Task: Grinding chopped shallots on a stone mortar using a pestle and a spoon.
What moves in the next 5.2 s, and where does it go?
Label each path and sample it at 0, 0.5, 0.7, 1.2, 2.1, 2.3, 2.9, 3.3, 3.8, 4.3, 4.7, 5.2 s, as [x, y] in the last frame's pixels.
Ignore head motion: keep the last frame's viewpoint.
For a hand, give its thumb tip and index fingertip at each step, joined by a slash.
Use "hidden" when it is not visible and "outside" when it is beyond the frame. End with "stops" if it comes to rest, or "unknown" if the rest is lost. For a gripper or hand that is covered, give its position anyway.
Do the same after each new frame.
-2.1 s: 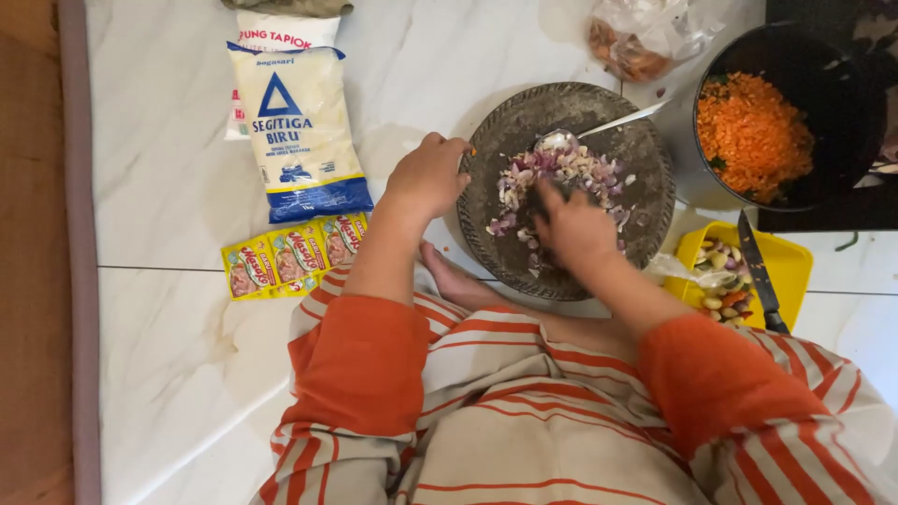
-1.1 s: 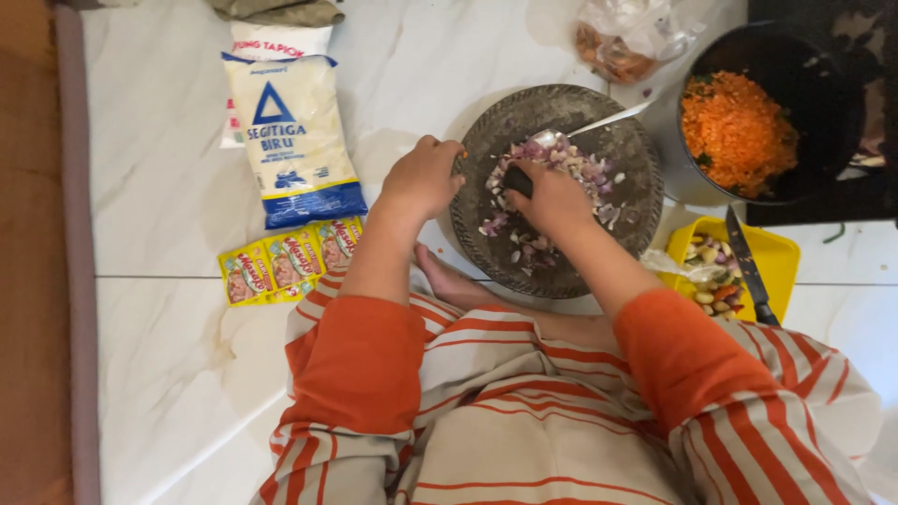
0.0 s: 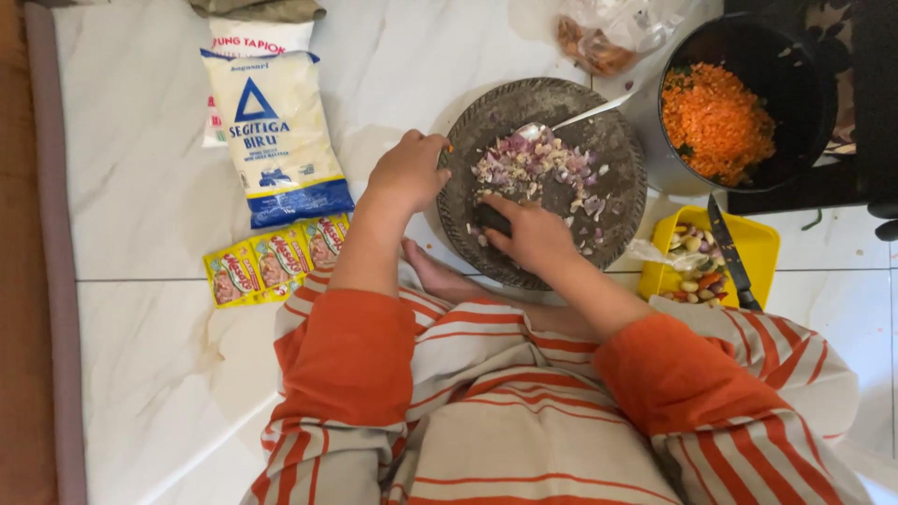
dark stone pestle: [494, 219] [500, 230] [505, 218] [529, 209] [563, 161] [532, 189] [525, 189] [529, 179] [530, 182] [521, 178] stops
right hand: [492, 234]/[489, 199] [498, 244]/[494, 207] [507, 244]/[491, 209] [526, 229]/[524, 192] [555, 171]/[561, 145] [532, 208]/[532, 178] [524, 200]/[525, 171] [526, 194]/[526, 161] [528, 199]/[528, 165] [517, 194]/[529, 162] [513, 189]/[519, 174] [517, 190]/[525, 167]

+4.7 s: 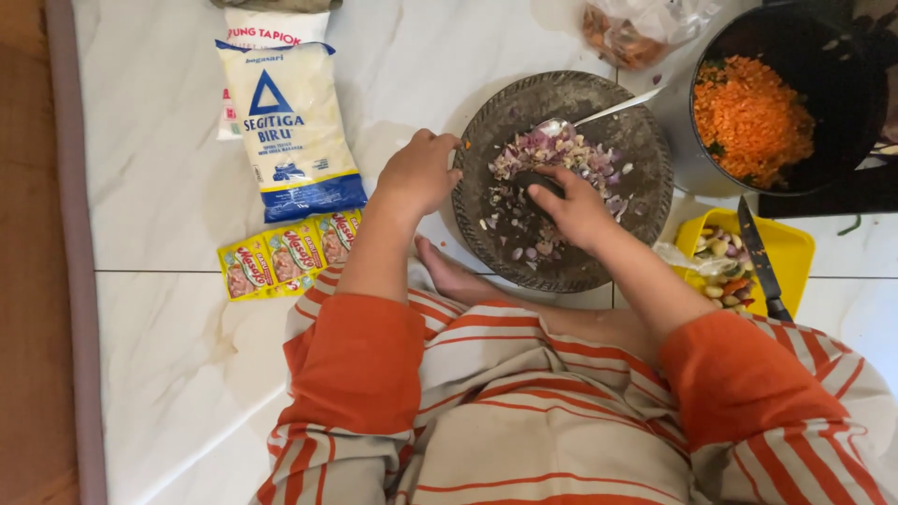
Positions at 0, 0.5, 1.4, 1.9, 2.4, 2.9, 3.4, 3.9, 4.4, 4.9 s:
dark stone pestle: [540, 185] [534, 182] [525, 215] [521, 247] [539, 230] [567, 205] [571, 199] [569, 204] [578, 208] [592, 174]
right hand: [526, 192]/[532, 175] [530, 192]/[538, 169] [521, 228]/[518, 199] [522, 264]/[517, 231] [536, 247]/[534, 217] [564, 212]/[566, 194] [569, 210]/[573, 183] [568, 216]/[570, 188] [577, 219]/[575, 195] [584, 183]/[598, 160]

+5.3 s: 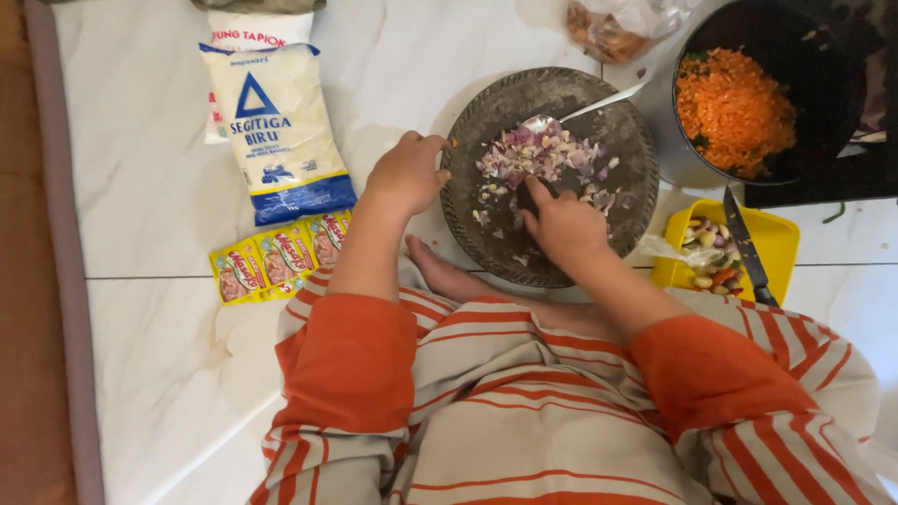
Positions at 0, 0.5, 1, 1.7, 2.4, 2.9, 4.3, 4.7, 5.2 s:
dark stone pestle: [532, 196] [528, 195] [544, 190] [552, 166] [569, 176] [564, 187] [537, 171] [542, 173] [602, 180]
left hand: [442, 172]/[439, 145] [444, 179]/[442, 155] [553, 251]/[563, 248] [547, 267]/[554, 258] [296, 84]/[294, 61] [273, 97]/[292, 82] [298, 94]/[303, 70] [302, 94]/[304, 68] [305, 99]/[307, 73]
right hand: [528, 217]/[534, 181] [528, 209]/[530, 181] [547, 203]/[538, 172] [547, 167]/[549, 147] [567, 186]/[569, 159] [564, 204]/[562, 167] [540, 186]/[544, 152] [546, 189]/[546, 151] [595, 190]/[608, 162]

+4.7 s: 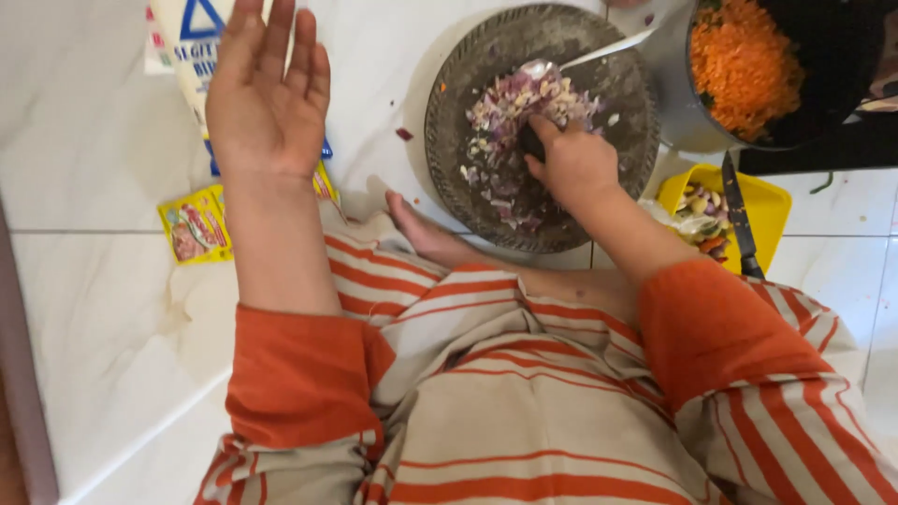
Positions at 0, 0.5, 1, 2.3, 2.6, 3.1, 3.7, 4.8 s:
dark stone pestle: [532, 142] [596, 152] [538, 198] [573, 176] [577, 139] [530, 164] [524, 153] [521, 141]
metal spoon: [579, 59] [579, 59] [579, 59] [579, 59] [579, 59] [579, 59] [579, 59] [483, 30]
left hand: [249, 29]/outside [254, 37]/[255, 1] [251, 37]/[253, 3] [246, 43]/[248, 6] [255, 47]/[254, 11] [250, 43]/[253, 2] outside [445, 63]/[439, 53]
right hand: [535, 160]/[538, 116] [588, 164]/[604, 133] [542, 215]/[532, 173] [576, 197]/[582, 153] [581, 160]/[590, 115] [536, 185]/[536, 140] [530, 176]/[541, 150] [530, 164]/[526, 126]

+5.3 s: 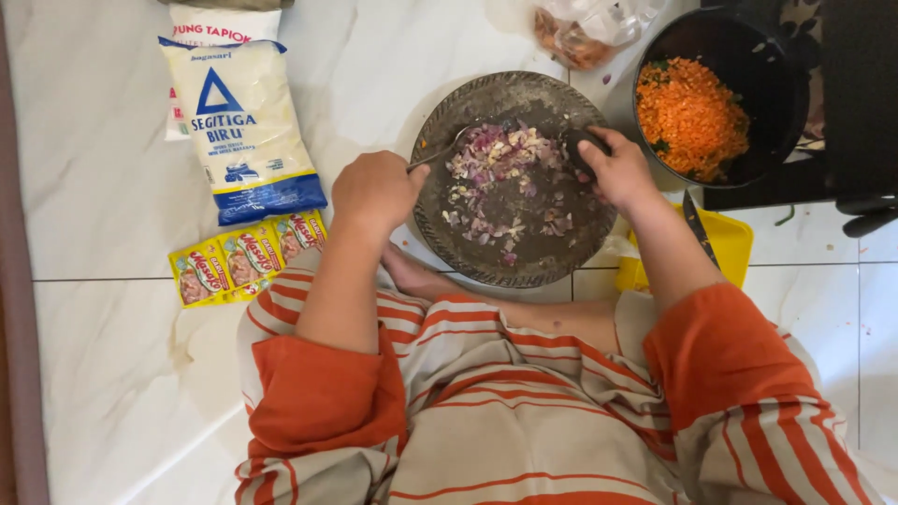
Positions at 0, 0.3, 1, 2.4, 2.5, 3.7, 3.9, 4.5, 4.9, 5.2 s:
dark stone pestle: [584, 149] [518, 185] [510, 194] [501, 180] [514, 163] [485, 220] [505, 181] [484, 204] [492, 211] [509, 170]
metal spoon: [441, 151] [444, 148] [452, 139] [425, 159] [427, 156] [433, 159] [446, 182] [427, 150] [425, 162] [427, 161]
left hand: [416, 169]/[402, 186] [427, 157]/[423, 151] [420, 164]/[425, 168] [384, 172]/[389, 174] [384, 171]/[390, 173] [387, 176]/[394, 186] [411, 190]/[418, 198] [390, 162]/[397, 162] stops
right hand: [582, 146]/[587, 135] [524, 204]/[521, 165] [512, 211]/[516, 179] [504, 202]/[509, 168] [509, 188]/[515, 154] [491, 237]/[495, 204] [508, 194]/[514, 167] [488, 228]/[483, 190] [493, 230]/[490, 197] [507, 187]/[513, 155]

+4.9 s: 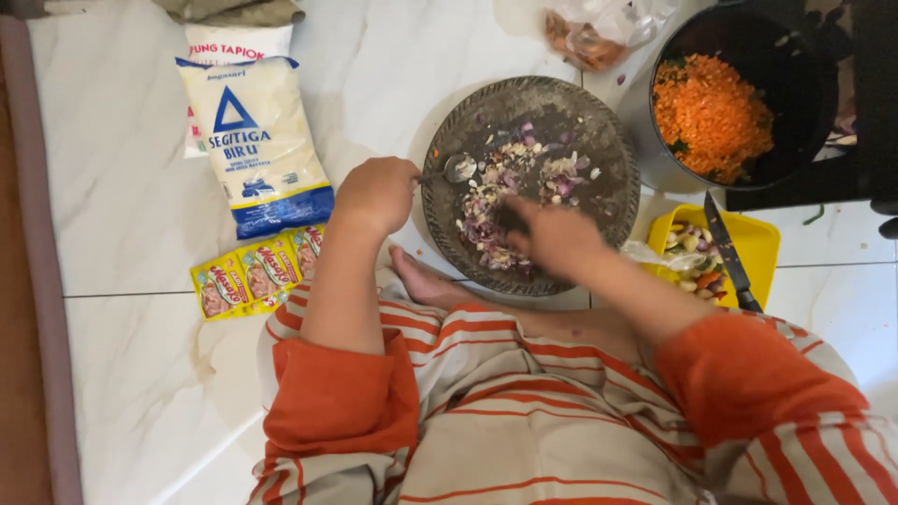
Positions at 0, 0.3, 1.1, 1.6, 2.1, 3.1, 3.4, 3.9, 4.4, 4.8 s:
dark stone pestle: [512, 219] [530, 177] [540, 130] [518, 162] [516, 170] [501, 152] [497, 188] [509, 156] [494, 140] [484, 156]
metal spoon: [443, 173] [445, 172] [445, 158] [445, 163] [448, 161] [441, 158] [443, 145] [445, 138] stops
left hand: [410, 179]/[413, 179] [410, 177]/[412, 175] [407, 170]/[411, 172] [409, 171]/[413, 174] [409, 170]/[411, 171] [403, 166]/[407, 167] [403, 161]/[409, 161] [404, 157]/[412, 159] [399, 152]/[410, 159] [398, 152]/[407, 154]
right hand: [514, 238]/[510, 204] [527, 194]/[533, 161] [529, 135]/[542, 116] [517, 177]/[520, 144] [515, 188]/[518, 152] [500, 168]/[505, 134] [499, 213]/[490, 175] [508, 179]/[508, 139] [493, 154]/[500, 121] [483, 182]/[482, 139]

